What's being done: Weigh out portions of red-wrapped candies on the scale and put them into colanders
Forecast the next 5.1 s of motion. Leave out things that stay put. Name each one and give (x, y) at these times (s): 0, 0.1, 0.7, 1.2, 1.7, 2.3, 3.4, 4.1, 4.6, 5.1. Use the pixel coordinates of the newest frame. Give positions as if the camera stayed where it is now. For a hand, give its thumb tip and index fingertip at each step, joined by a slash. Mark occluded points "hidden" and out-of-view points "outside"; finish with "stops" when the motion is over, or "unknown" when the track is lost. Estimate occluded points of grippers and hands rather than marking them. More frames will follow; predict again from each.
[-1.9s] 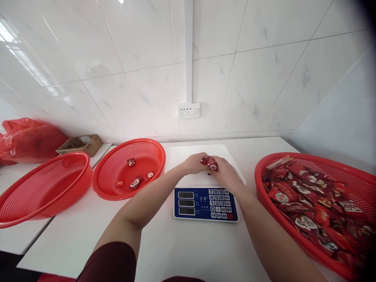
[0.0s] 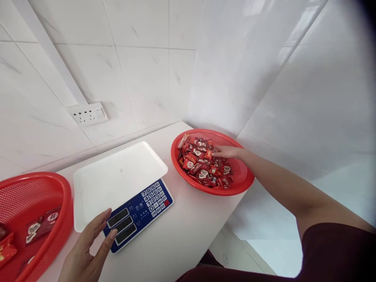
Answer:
handful of red-wrapped candies: hidden hidden hidden hidden (228, 150) (137, 223) outside outside outside (139, 273)
small orange-red candy: hidden hidden hidden hidden hidden hidden (111, 208) (92, 197) stops
right hand: (208, 153)/(209, 152) (207, 156)/(208, 155) (209, 162)/(204, 156) (212, 161)/(209, 157) (218, 149)/(218, 143) (138, 221)/(139, 204) (130, 196)/(129, 189) (132, 202)/(132, 193) outside/(124, 270) (131, 248)/(135, 254)

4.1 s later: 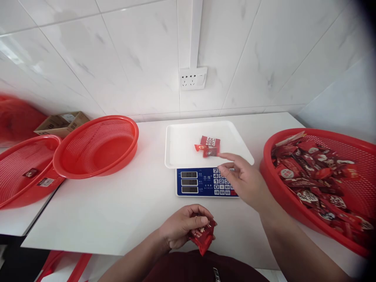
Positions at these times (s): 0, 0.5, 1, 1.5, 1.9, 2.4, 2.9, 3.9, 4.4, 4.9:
handful of red-wrapped candies: (203, 233) (198, 228) (200, 221) (197, 219) (201, 217) (201, 218) (209, 178) (207, 147) stops
red candy with round label: hidden hidden (206, 211) (202, 156) stops
left hand: (209, 219)/(210, 218) (204, 209)/(204, 206) (203, 206)/(204, 207) (201, 207)/(200, 205) (198, 208)/(200, 203) (204, 215)/(200, 198) (198, 206)/(188, 183) (205, 231)/(209, 232) (213, 238)/(218, 239) (213, 233)/(217, 232)
right hand: (218, 168)/(214, 160) (209, 237)/(194, 211) (210, 203)/(209, 209) (202, 224)/(191, 207) (204, 206)/(199, 211) (216, 188)/(209, 174) (211, 178)/(206, 169) (242, 162)/(240, 143) unknown

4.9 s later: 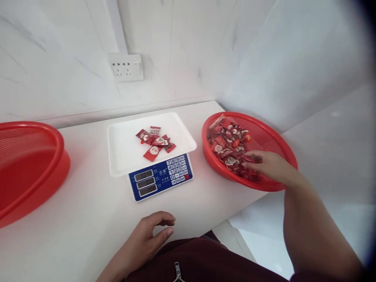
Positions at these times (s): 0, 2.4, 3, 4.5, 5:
small dark red candy: (250, 159) (117, 148) (120, 149) hidden hidden
red plastic colander: (26, 171) outside (31, 178) stops
left hand: (172, 228)/(176, 223) (39, 185)/(20, 180) (107, 165)/(114, 150) (139, 122)/(137, 126) (78, 143)/(70, 138)
right hand: (240, 162)/(240, 158) (191, 206)/(188, 204) (162, 220)/(158, 222) stops

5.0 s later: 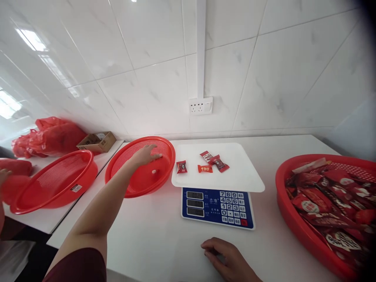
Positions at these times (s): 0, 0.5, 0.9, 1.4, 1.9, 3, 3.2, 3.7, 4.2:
handful of red-wrapped candies: (213, 163) (213, 163) (221, 164) (209, 156) (156, 164) (162, 166) stops
left hand: (162, 152)/(158, 148) (193, 166)/(197, 161) (228, 173)/(224, 159) (215, 160)/(206, 155) (164, 157)/(161, 155) (230, 222)/(238, 216) (224, 216)/(230, 208) (220, 212)/(226, 203) (219, 210)/(225, 202)
right hand: (206, 250)/(201, 251) (207, 250)/(201, 250) (207, 249)/(201, 250) (205, 249)/(201, 251) (204, 248)/(199, 250) outside/(359, 224) outside outside/(360, 228) outside/(364, 236)

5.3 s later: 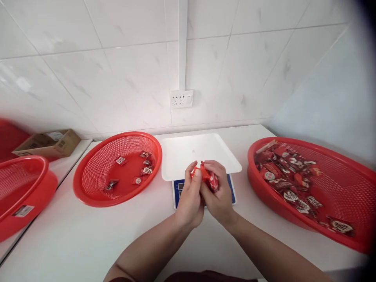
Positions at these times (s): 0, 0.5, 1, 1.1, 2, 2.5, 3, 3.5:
handful of red and orange candies: (205, 175) (211, 171) (219, 160) (225, 156) (197, 158) stops
few bright red candies: hidden hidden (207, 195) (211, 208) (244, 246) (249, 255) (235, 234) (236, 245)
left hand: (197, 169)/(199, 162) (198, 169)/(197, 164) (200, 173)/(204, 175) (210, 179)/(213, 184) (269, 267)/(264, 243) outside/(274, 257) (263, 238)/(257, 232) (266, 242)/(264, 220)
right hand: (201, 178)/(205, 167) (210, 165)/(217, 154) (221, 151)/(228, 141) (227, 144)/(234, 135) (206, 143)/(205, 136) (202, 157)/(204, 141) (251, 224)/(232, 210) (251, 200)/(244, 203)

